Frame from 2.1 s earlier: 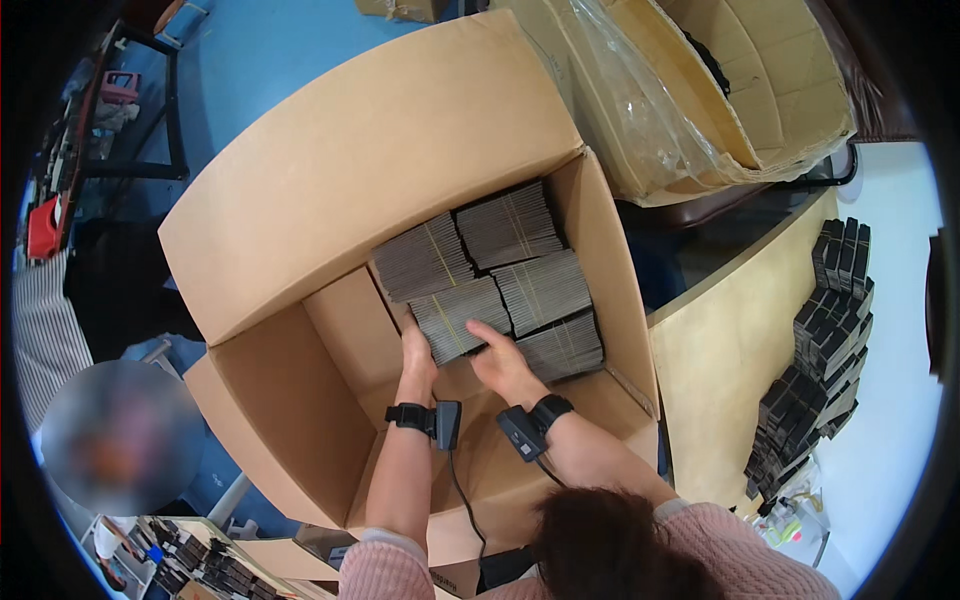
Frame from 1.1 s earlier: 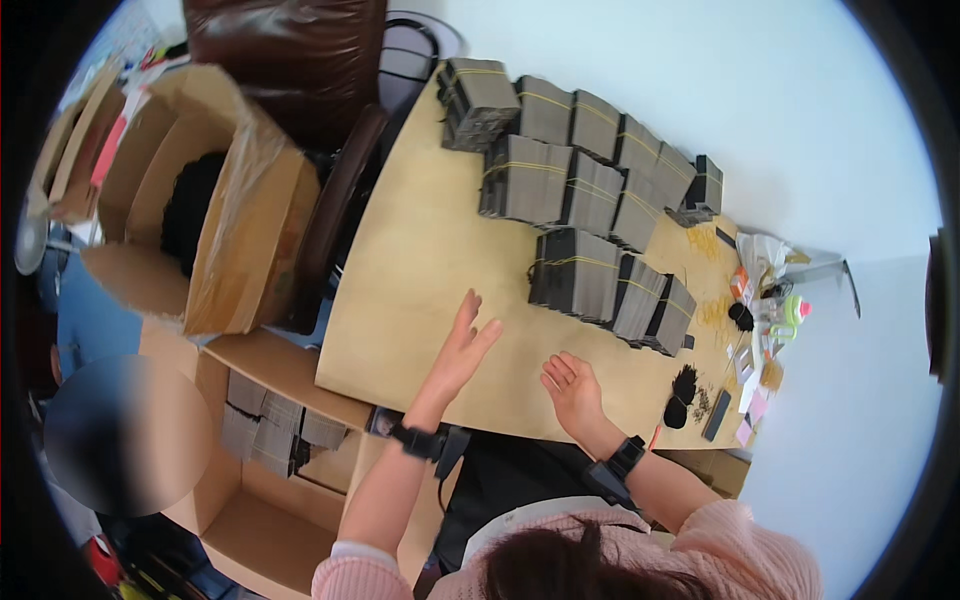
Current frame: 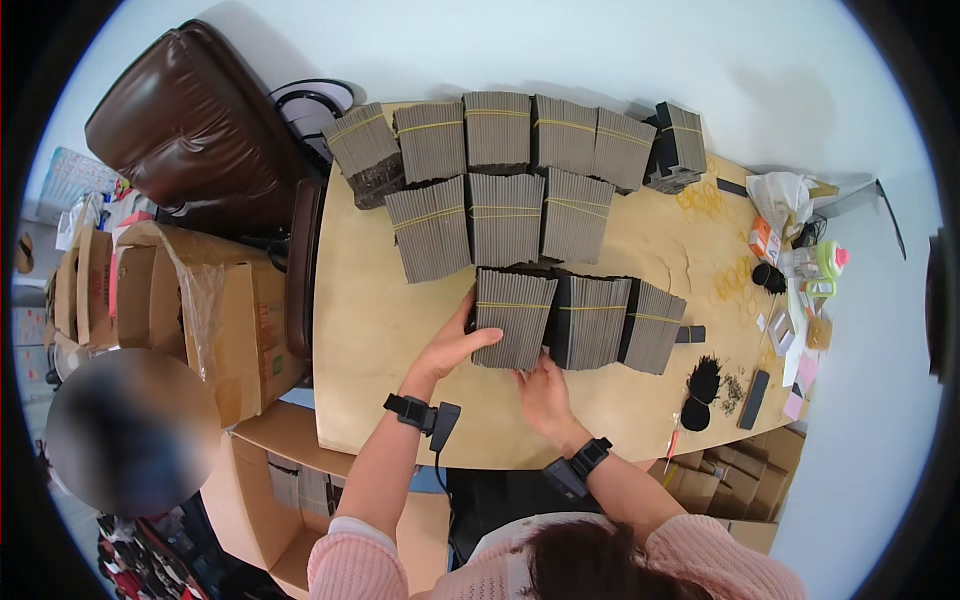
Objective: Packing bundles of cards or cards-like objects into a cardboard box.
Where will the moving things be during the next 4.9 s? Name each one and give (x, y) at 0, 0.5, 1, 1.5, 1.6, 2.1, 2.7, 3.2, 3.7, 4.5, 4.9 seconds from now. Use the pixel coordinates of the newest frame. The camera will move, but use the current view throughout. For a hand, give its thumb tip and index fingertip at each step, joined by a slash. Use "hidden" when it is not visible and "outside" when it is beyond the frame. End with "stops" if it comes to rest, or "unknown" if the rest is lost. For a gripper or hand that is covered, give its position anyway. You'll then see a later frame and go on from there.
banded bundle of grey cards: (514, 316) (476, 365) (448, 395) (302, 578) (311, 574) (335, 536) (341, 516) (350, 502) (360, 498) (370, 494) (372, 487)
left hand: (500, 333)/(483, 287) (466, 382)/(457, 337) (469, 401)/(432, 355) (319, 576)/(313, 549) (320, 571)/(326, 547) (340, 528)/(354, 510) (337, 515)/(353, 497) (350, 508)/(355, 489) (366, 502)/(361, 488) (338, 498)/(360, 483) (340, 495)/(362, 478)
right hand: (542, 355)/(526, 340) (505, 407)/(506, 378) (488, 393)/(480, 375) (334, 569)/(333, 556) (338, 565)/(337, 553) (352, 532)/(358, 520) (354, 503)/(370, 494) (368, 495)/(382, 491) (387, 498)/(388, 493) (405, 480)/(401, 475) (407, 472)/(411, 470)

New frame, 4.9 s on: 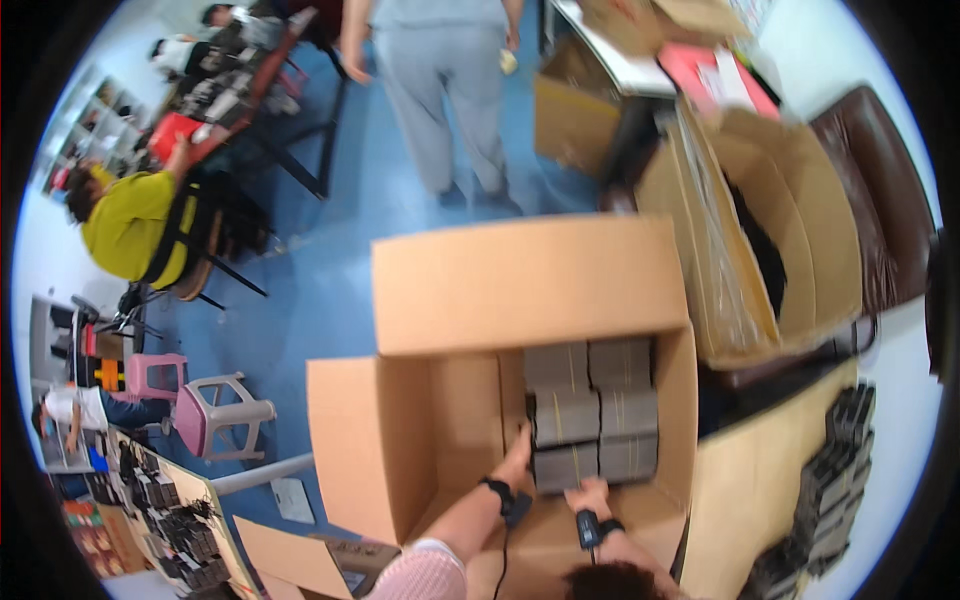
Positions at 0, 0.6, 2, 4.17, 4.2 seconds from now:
banded bundle of grey cards: (777, 567) (777, 567) (777, 567) (518, 490) (505, 484)
left hand: (529, 422)/(548, 436) (524, 417)/(536, 432) (755, 561)/(759, 539) (516, 513)/(517, 479) (498, 502)/(505, 473)
right hand: (574, 484)/(575, 486) (607, 476)/(591, 480) (720, 596)/(714, 589) (549, 530)/(556, 459) (532, 523)/(539, 453)

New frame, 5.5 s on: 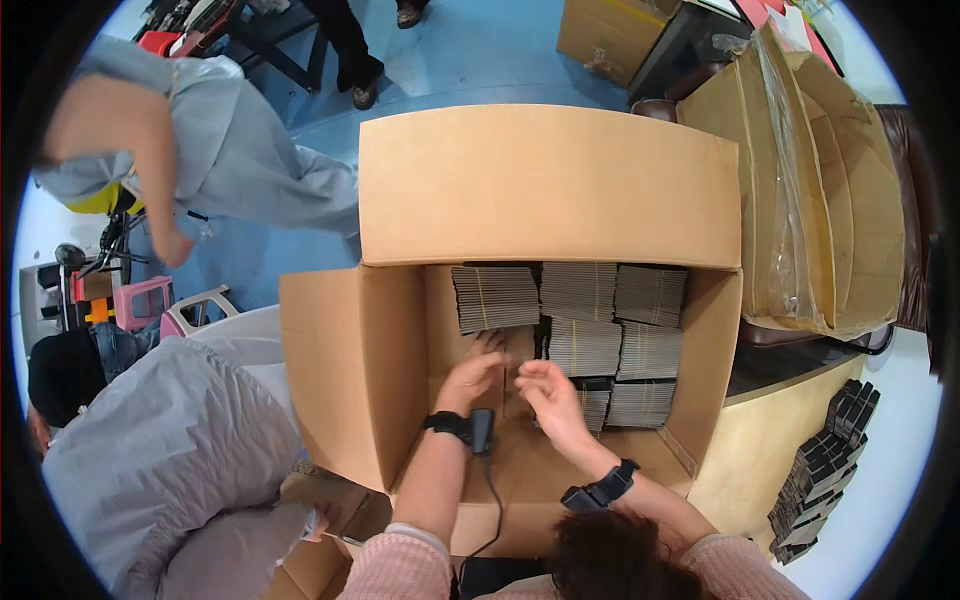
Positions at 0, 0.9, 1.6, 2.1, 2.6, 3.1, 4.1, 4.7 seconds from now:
left hand: (497, 345)/(502, 331) (447, 269)/(472, 268) (431, 295)/(437, 294) (486, 399)/(485, 384) (492, 405)/(497, 391) (484, 411)/(491, 397) (487, 394)/(490, 384) (518, 423)/(505, 404)
right hand: (525, 380)/(525, 365) (522, 307)/(517, 301) (552, 382)/(538, 371) (615, 429)/(607, 418) (608, 453)/(606, 440) (614, 449)/(606, 437) (617, 453)/(611, 443) outside

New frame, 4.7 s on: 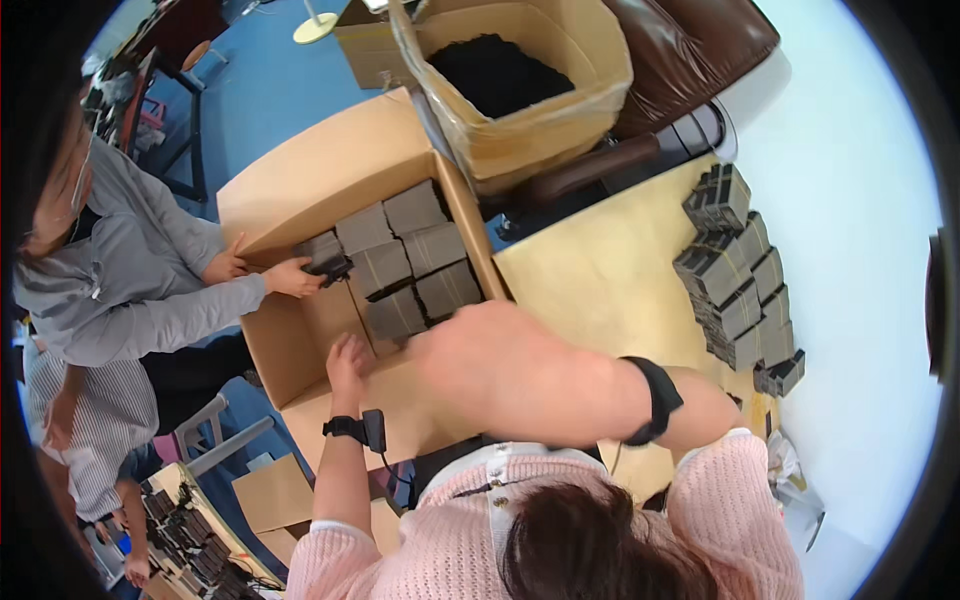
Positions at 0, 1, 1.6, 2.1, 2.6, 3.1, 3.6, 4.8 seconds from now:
left hand: (358, 340)/(354, 336) (384, 340)/(381, 328) (386, 343)/(384, 333) (391, 345)/(387, 337) (378, 369)/(372, 359) (381, 351)/(380, 335) (377, 378)/(373, 361) (376, 343)/(360, 323)
right hand: (454, 384)/(450, 373) (473, 370)/(472, 358) (487, 364)/(486, 349) (481, 362)/(481, 348) (446, 323)/(448, 315) (413, 327)/(388, 293) (419, 339)/(400, 302) (400, 330)/(387, 317)

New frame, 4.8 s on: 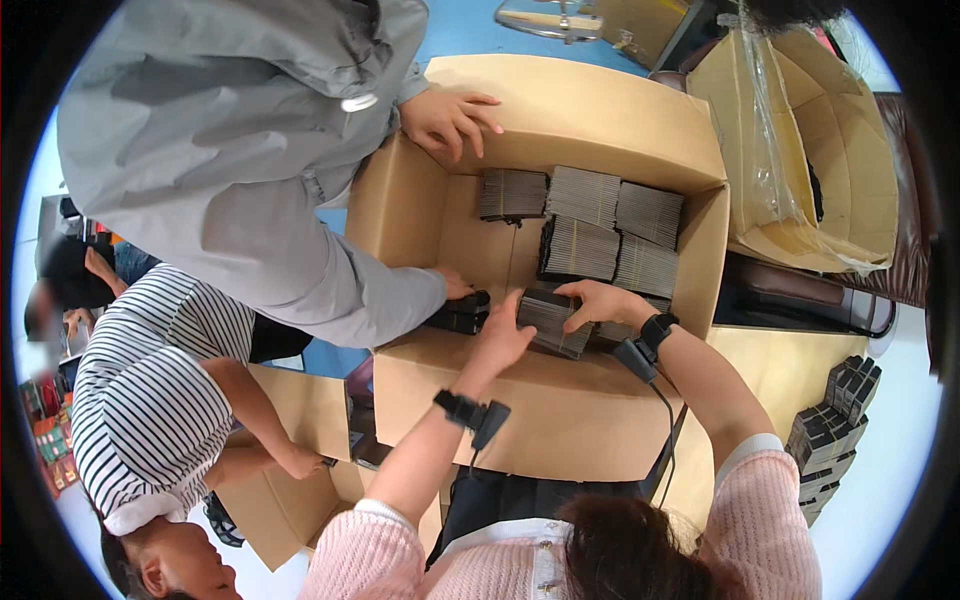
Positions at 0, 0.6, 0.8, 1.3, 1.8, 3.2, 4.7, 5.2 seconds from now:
banded bundle of grey cards: (552, 321) (465, 247) (449, 277) (472, 276) (454, 258) stops
banded bundle of grey cards: (513, 193) (513, 193) (513, 193) (511, 193) (504, 201) (485, 253) hidden hidden
banded bundle of grey cards: hidden hidden hidden hidden hidden (513, 202) (464, 228) (475, 227)
left hand: (530, 329)/(521, 294) (519, 396)/(522, 358) (499, 388)/(500, 352) (485, 281)/(468, 278) (471, 242)/(460, 229) (472, 271)/(487, 238) (445, 202)/(473, 211) (446, 198)/(447, 210)
right hand: (568, 333)/(553, 305) (487, 265)/(481, 241) (470, 294)/(453, 268) (514, 209)/(512, 184) (521, 200)/(515, 167) (487, 236)/(487, 241) (494, 236)/(455, 205) (481, 215)/(480, 201)

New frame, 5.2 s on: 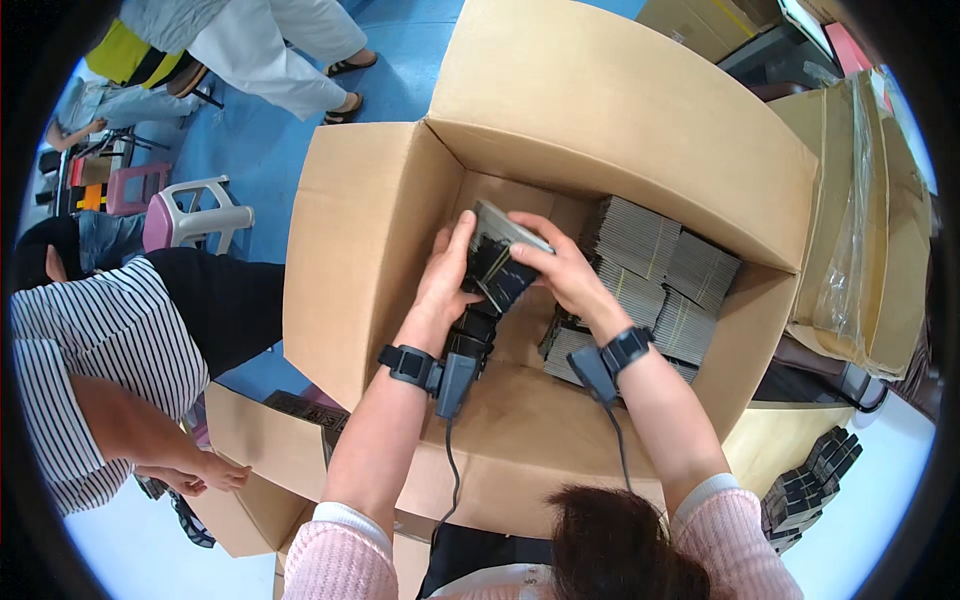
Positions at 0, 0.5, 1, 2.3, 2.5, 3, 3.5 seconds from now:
banded bundle of grey cards: (631, 294) (631, 294) (631, 294) (609, 295) (606, 299) (610, 330) (550, 236)
banded bundle of grey cards: (502, 256) (496, 278) (502, 272) (473, 272) stops
left hand: (471, 214)/(463, 220) (456, 274)/(501, 238) (476, 260)/(498, 231) (603, 301)/(569, 276) (599, 333)/(571, 288) (552, 358)/(567, 287) (521, 284)/(524, 201)
right hand: (516, 248)/(511, 221) (512, 234)/(501, 244) (538, 248)/(526, 260) (608, 334)/(630, 272) (613, 332)/(623, 281) (603, 361)/(629, 293) (550, 283)/(577, 212)

